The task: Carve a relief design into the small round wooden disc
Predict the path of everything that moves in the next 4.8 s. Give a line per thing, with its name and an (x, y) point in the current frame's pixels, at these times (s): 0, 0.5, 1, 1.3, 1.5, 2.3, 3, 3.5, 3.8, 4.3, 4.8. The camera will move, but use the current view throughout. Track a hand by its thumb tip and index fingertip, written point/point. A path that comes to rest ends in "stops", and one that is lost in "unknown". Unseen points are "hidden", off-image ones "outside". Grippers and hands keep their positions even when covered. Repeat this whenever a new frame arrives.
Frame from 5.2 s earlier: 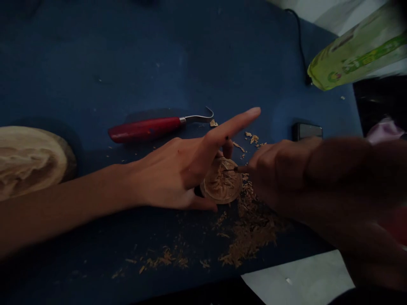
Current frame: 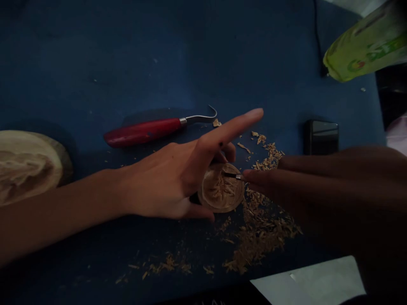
small carving chisel: hidden hidden (243, 178) (241, 177) (241, 171) (234, 166) (239, 175) (226, 173) (226, 171) (240, 167) (235, 175)
left hand: (217, 210)/(267, 109) (213, 216)/(253, 114) (218, 206)/(260, 116) (230, 217)/(266, 112) (225, 210)/(265, 114) (214, 204)/(256, 110) (228, 218)/(253, 100) (228, 209)/(261, 102) (230, 207)/(259, 107) (226, 214)/(252, 101) (228, 213)/(254, 102)

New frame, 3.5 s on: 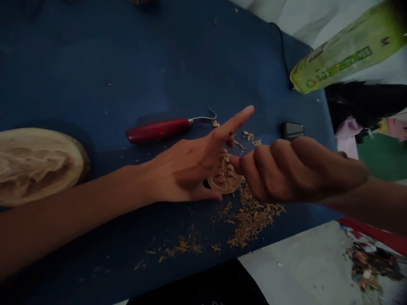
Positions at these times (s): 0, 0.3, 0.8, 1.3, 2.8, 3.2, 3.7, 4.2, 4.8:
small carving chisel: (228, 162) (228, 161) (237, 158) (234, 164) (238, 154) (244, 163) (241, 171) (248, 172) (247, 174)
small round wooden disc: (225, 175) (224, 175) (226, 174) (226, 174) (227, 173) (230, 174) (233, 173) stops
left hand: (232, 188)/(255, 106) (235, 185)/(253, 110) (231, 194)/(248, 105) (233, 191)/(250, 106) (231, 194)/(249, 103) (219, 186)/(253, 112) (228, 197)/(257, 112) (233, 197)/(259, 110) (235, 202)/(265, 111)
right hand: (233, 158)/(273, 177) (235, 146)/(269, 168) (241, 135)/(269, 155) (236, 153)/(275, 170) (226, 141)/(259, 145) (245, 150)/(283, 174) (269, 176)/(246, 171) (279, 181)/(244, 176) (255, 184)/(236, 176)

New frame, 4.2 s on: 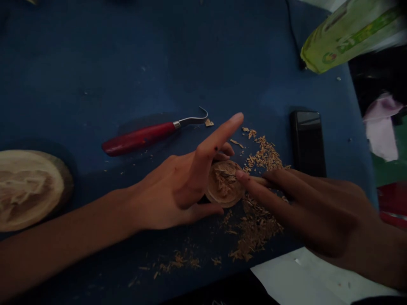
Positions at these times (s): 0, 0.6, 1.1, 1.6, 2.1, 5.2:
small carving chisel: (248, 179) (247, 180) (242, 162) (243, 170) (245, 177) (236, 165)
left hand: (231, 209)/(250, 107) (232, 216)/(257, 108) (221, 201)/(262, 110) (223, 204)/(259, 110) (223, 201)/(261, 110) (224, 205)/(244, 112)
right hand: (285, 190)/(244, 183) (257, 192)/(235, 182) (258, 164)/(231, 163) unknown

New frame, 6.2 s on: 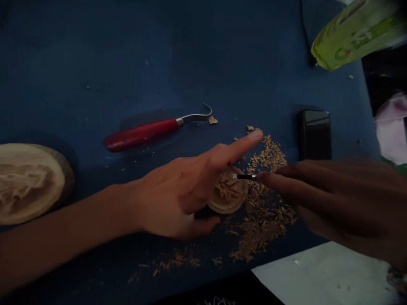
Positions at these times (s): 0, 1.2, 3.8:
small carving chisel: (252, 177) (237, 196) (238, 198)
left hand: (217, 208)/(270, 123) (213, 205)/(260, 138) (213, 208)/(259, 141)
right hand: (296, 182)/(255, 182) (272, 204)/(246, 205) (275, 203)/(246, 204)

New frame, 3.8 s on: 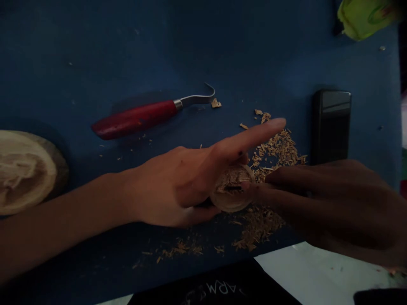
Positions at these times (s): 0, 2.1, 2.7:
small carving chisel: (242, 188) (246, 197) (250, 197)
left hand: (216, 199)/(271, 123) (246, 216)/(274, 134) (233, 213)/(288, 134)
right hand: (282, 194)/(250, 195) (297, 210)/(258, 217) (302, 211)/(258, 210)

